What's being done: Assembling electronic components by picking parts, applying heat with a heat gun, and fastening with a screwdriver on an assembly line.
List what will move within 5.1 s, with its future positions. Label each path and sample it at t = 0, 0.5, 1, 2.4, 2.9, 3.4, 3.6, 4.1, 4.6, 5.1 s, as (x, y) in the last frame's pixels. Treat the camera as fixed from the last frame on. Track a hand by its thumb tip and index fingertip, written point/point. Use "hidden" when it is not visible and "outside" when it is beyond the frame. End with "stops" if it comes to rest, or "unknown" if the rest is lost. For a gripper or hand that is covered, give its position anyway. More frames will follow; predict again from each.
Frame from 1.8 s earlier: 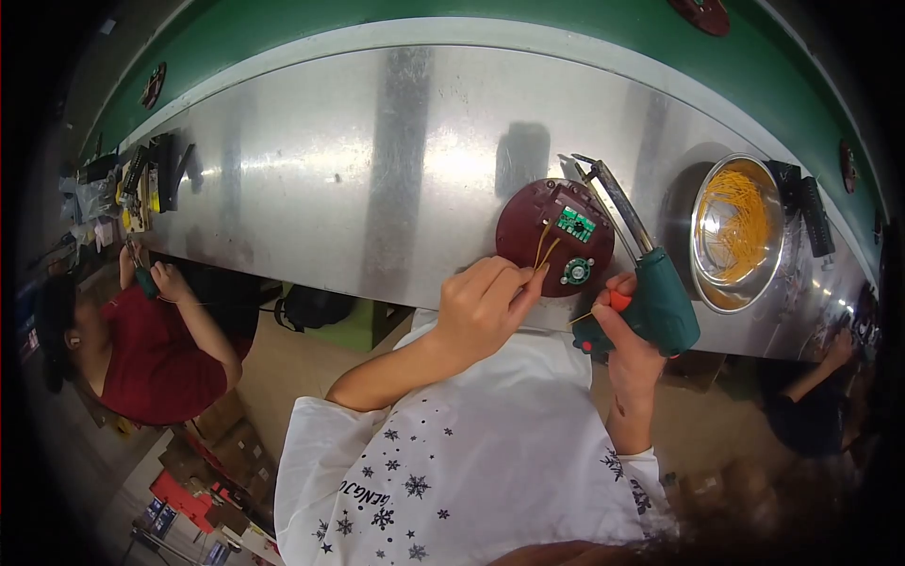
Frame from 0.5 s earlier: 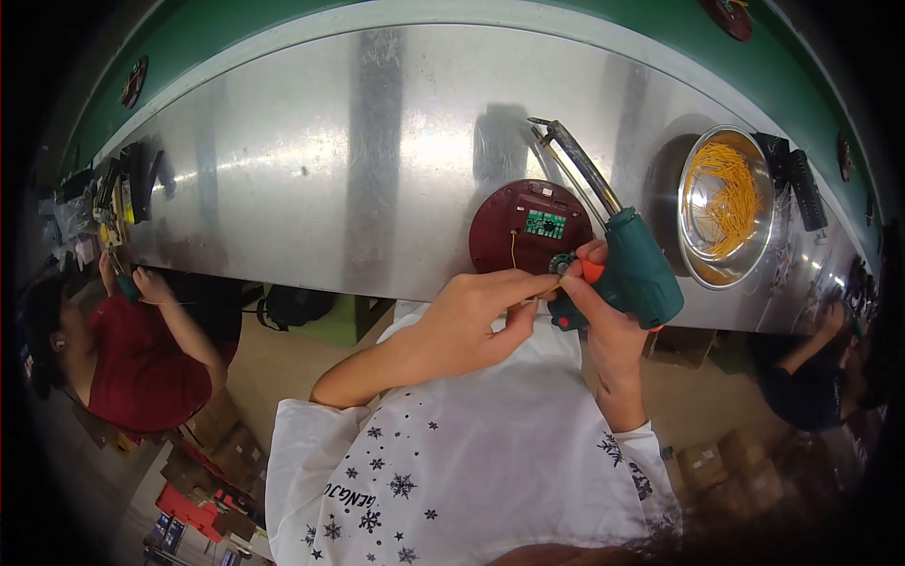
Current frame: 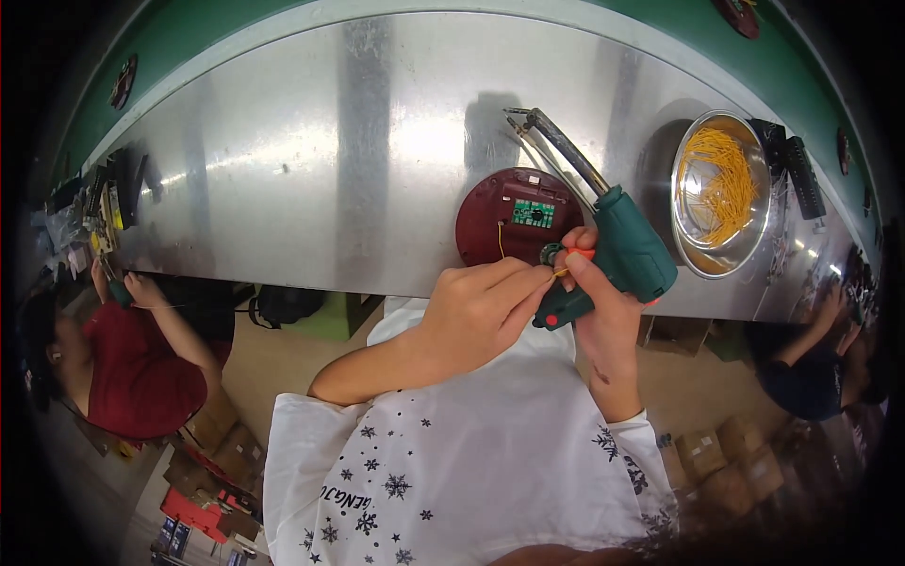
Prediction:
green soldering gun: (626, 241) (632, 245) (659, 319) (663, 335) (640, 316) (659, 314) (660, 303) (666, 303) (640, 290) (686, 333)
maroon disc with circuit board: (518, 226) (518, 226) (526, 227) (535, 226) (561, 218) (541, 220) (531, 219) outside stops
maroon disc with circuit board: (123, 81) (123, 81) (123, 81) (123, 81) (123, 81) (123, 81) (123, 81) outside (387, 54) (490, 157)
short yellow wire: (559, 275) (559, 269) (527, 238) (524, 236) (507, 226) (525, 235) hidden hidden hidden hidden
left hand: (538, 284)/(544, 275) (537, 275)/(547, 265) (527, 242)/(527, 239) (522, 242)/(521, 240) (504, 238)/(504, 236) (509, 249)/(515, 217) (510, 235)/(533, 174) outside (335, 42)/(347, 4) (585, 238)/(646, 207)
right hand: (571, 264)/(582, 235) (579, 262)/(591, 237) (612, 324)/(618, 303) (612, 347)/(618, 323) (601, 324)/(604, 307) (626, 319)/(620, 301) (630, 313)/(623, 294) (641, 303)/(636, 292) (608, 283)/(603, 275) (666, 325)/(659, 311)

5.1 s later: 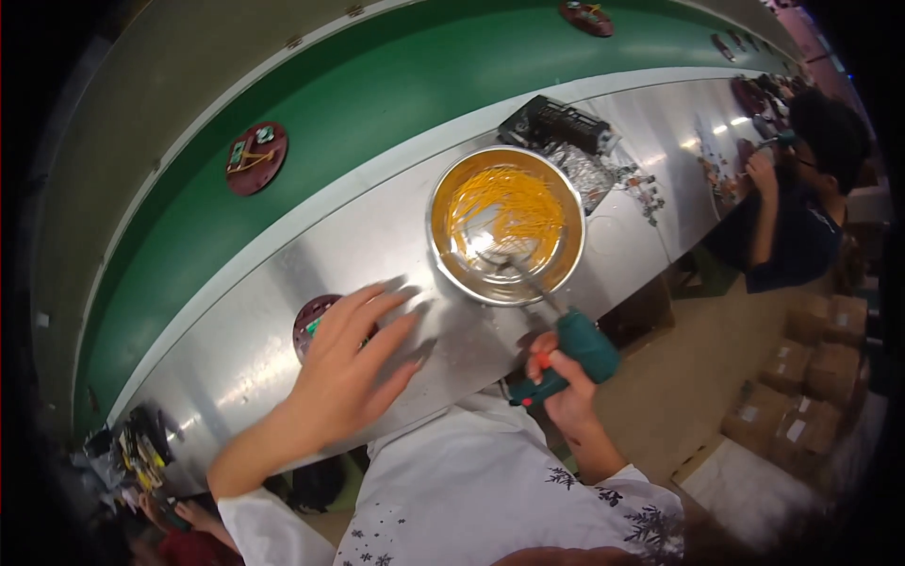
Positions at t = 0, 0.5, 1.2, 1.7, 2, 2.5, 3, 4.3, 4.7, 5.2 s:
green soldering gun: (581, 344) (621, 331) (587, 342) (473, 339) (463, 338) (465, 328) (472, 327) (423, 344) (420, 340) (426, 345)
short yellow wire: hidden hidden hidden (433, 395) (427, 392) (427, 389) (435, 386) (398, 395) stops
left hand: (400, 359)/(409, 313) (491, 239)/(498, 230) (459, 352)/(458, 343) (427, 410)/(420, 402) (421, 406)/(412, 398) (381, 399)/(374, 395) (331, 370)/(331, 360) (395, 405)/(389, 400) stops
right hand: (553, 354)/(543, 347) (600, 334)/(590, 327) (548, 361)/(551, 344) (442, 385)/(440, 348) (434, 385)/(432, 345) (434, 373)/(436, 335) (440, 369)/(443, 331) (402, 387)/(398, 360) stops

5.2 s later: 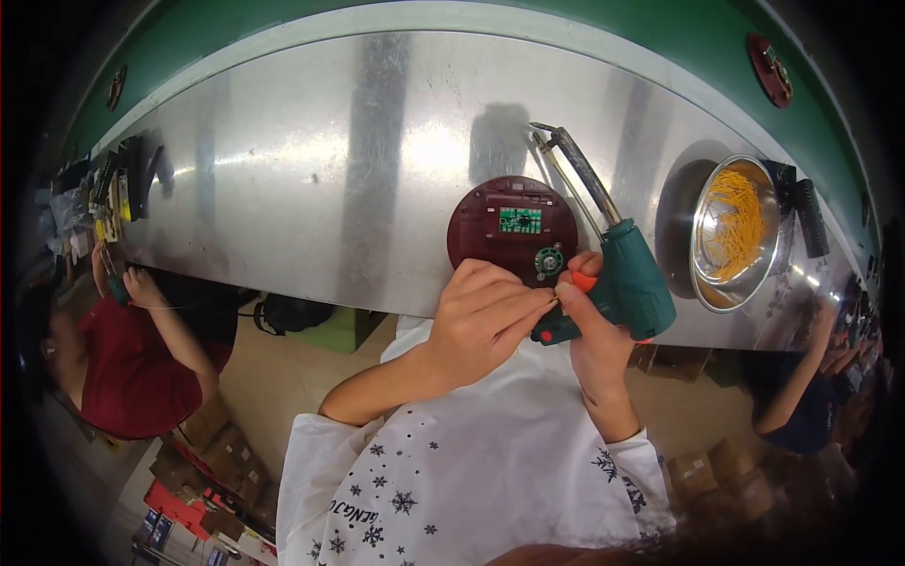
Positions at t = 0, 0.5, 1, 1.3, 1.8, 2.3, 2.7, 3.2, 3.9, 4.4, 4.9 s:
green soldering gun: (631, 276) (665, 310) (661, 340) (662, 339) (658, 345) (678, 336) (677, 343) (676, 348) (678, 350) (667, 323) (668, 321)
maroon disc with circuit board: (512, 235) (514, 239) (517, 241) (517, 241) (519, 242) (519, 243) (511, 248) (504, 251) (500, 248) (467, 92) outside
maroon disc with circuit board: (116, 86) (116, 86) (116, 86) (116, 86) (116, 86) (116, 86) (116, 86) (116, 86) (116, 86) (116, 86) (167, 39)
short yellow wire: (554, 299) (514, 318) (519, 327) (520, 330) (524, 331) (522, 332) (513, 332) (505, 333) (492, 328) hidden hidden
left hand: (540, 305)/(547, 295) (513, 254)/(517, 244) (513, 250)/(515, 242) (514, 251)/(516, 243) (514, 251)/(516, 243) (514, 250)/(516, 245) (509, 253)/(512, 245) (507, 259)/(509, 250) (498, 254)/(498, 243) (461, 89)/(436, 39) (195, 29)/(194, 27)
right hand: (560, 293)/(587, 263) (615, 311)/(619, 289) (613, 350)/(620, 335) (616, 353)/(621, 338) (618, 349)/(626, 331) (637, 353)/(634, 332) (645, 355)/(638, 328) (643, 357)/(640, 340) (641, 358)/(636, 325) (639, 322)/(631, 305) (643, 330)/(633, 318)

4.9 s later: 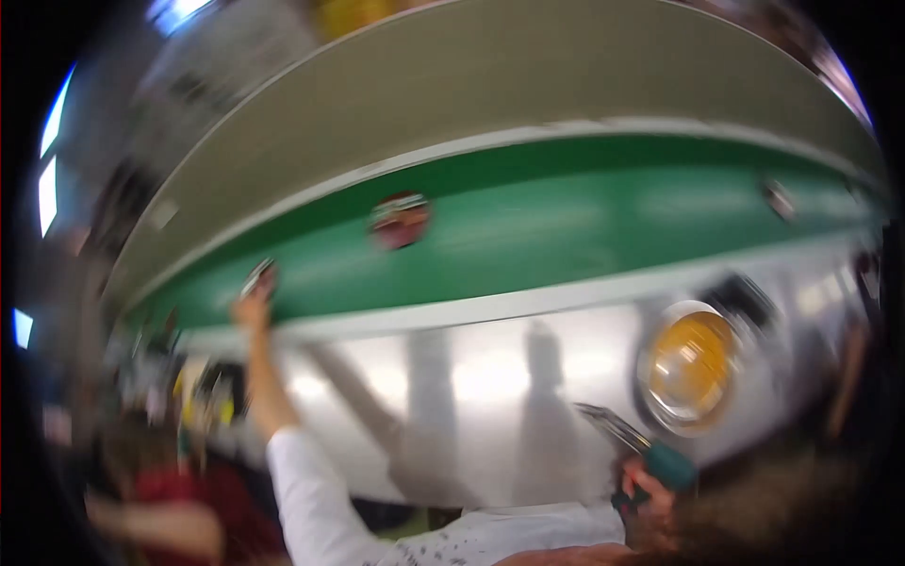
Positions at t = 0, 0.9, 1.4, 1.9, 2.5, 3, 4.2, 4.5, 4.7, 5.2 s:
green soldering gun: (662, 461) (659, 472) (716, 475) (717, 471) (719, 471) (722, 468) (654, 453) (656, 448) (645, 446) (616, 445)
maroon disc with circuit board: (260, 282) (533, 418) (538, 422) (538, 422) (538, 422) (538, 422) (538, 422) (538, 424) (540, 426) (542, 444)
short yellow wire: hidden hidden hidden hidden (673, 400) (671, 410) (591, 482) (593, 478) (584, 478) (564, 475)
left hand: (279, 279)/(277, 275) (507, 421)/(531, 384) (643, 399)/(655, 386) (665, 380)/(663, 377) (659, 405)/(657, 401) (661, 410)/(654, 409) (574, 492)/(572, 481) (545, 442)/(540, 428) (544, 456)/(547, 444) (549, 486)/(557, 474)
right hand: (640, 477)/(633, 471) (635, 482)/(627, 479) (700, 483)/(689, 474) (704, 479)/(691, 471) (704, 477)/(693, 469) (705, 470)/(697, 462) (603, 474)/(622, 448) (607, 469)/(627, 440) (596, 470)/(616, 439) (571, 469)/(583, 447)

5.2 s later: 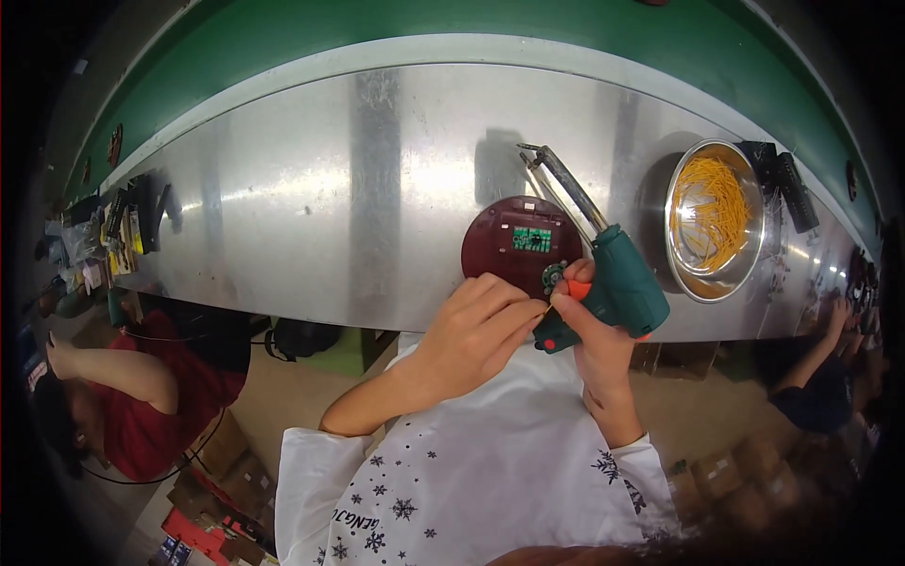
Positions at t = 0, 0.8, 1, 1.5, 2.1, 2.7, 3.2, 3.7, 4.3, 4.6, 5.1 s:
green soldering gun: (624, 279) (622, 270) (626, 272) (670, 319) (667, 346) (659, 357) (671, 343) (667, 342) (674, 336) (675, 316) hidden
maroon disc with circuit board: (522, 252) (522, 252) (522, 252) (526, 254) (531, 257) (533, 258) (535, 257) (535, 260) (530, 251) (453, 55) outside
maroon disc with circuit board: (115, 144) (115, 144) (115, 144) (115, 144) (115, 144) (115, 144) (115, 144) (115, 144) (115, 144) (115, 144) (151, 103)
short yellow wire: (549, 306) (559, 311) (560, 306) (529, 259) (533, 261) (533, 262) (534, 259) (534, 263) hidden hidden hidden
left hand: (525, 318)/(541, 304) (544, 319)/(552, 309) (545, 316)/(553, 305) (523, 271)/(522, 266) (528, 270)/(528, 264) (528, 270)/(528, 266) (529, 268)/(529, 263) (529, 270)/(528, 264) (516, 262)/(537, 212) (424, 56)/(401, 21) (200, 78)/(186, 81)
right hand: (558, 299)/(579, 270) (568, 294)/(578, 271) (570, 294)/(581, 270) (636, 333)/(627, 314) (622, 357)/(627, 344) (623, 355)/(628, 343) (629, 354)/(625, 338) (630, 350)/(628, 335) (641, 342)/(637, 321) (659, 325)/(650, 307) (611, 258)/(604, 249)

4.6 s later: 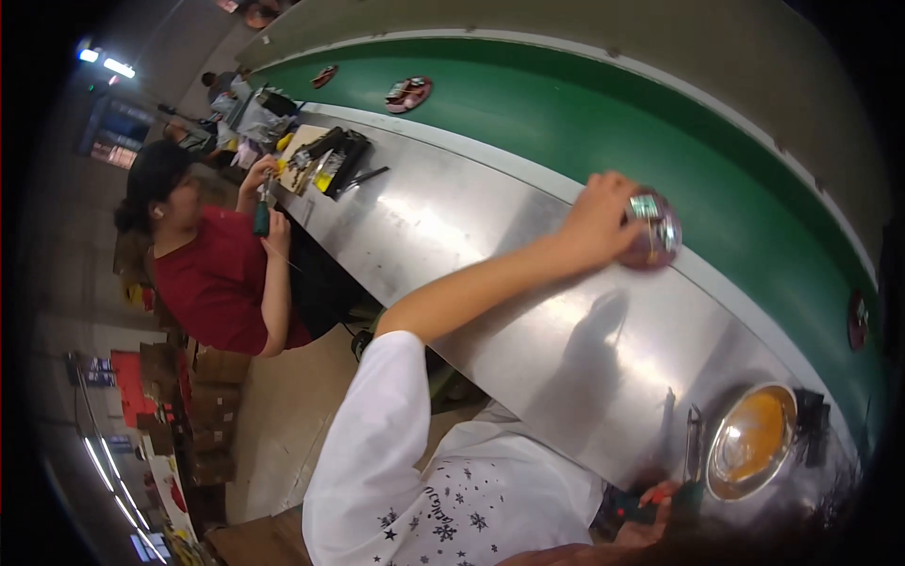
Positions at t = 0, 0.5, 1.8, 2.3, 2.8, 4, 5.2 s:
green soldering gun: (686, 499) hidden hidden (690, 511) (693, 547) (701, 545) (690, 466)
maroon disc with circuit board: (643, 228) (716, 181) stops
maroon disc with circuit board: (407, 95) (417, 89) (612, 288) (619, 377) stops
short yellow wire: hidden hidden hidden hidden hidden (721, 470) (625, 459)
left hand: (637, 229)/(635, 192) (457, 103)/(445, 94) (633, 283)/(639, 257) (625, 370)/(638, 354) (720, 423)/(729, 419) (711, 465)/(716, 461) (615, 411)/(618, 404)
right hand: (672, 500)/(672, 486) (667, 436)/(665, 428) (666, 426)/(659, 413) (675, 499)/(670, 486) (685, 535)/(685, 525) (694, 527)/(695, 520) (642, 457)/(669, 447)

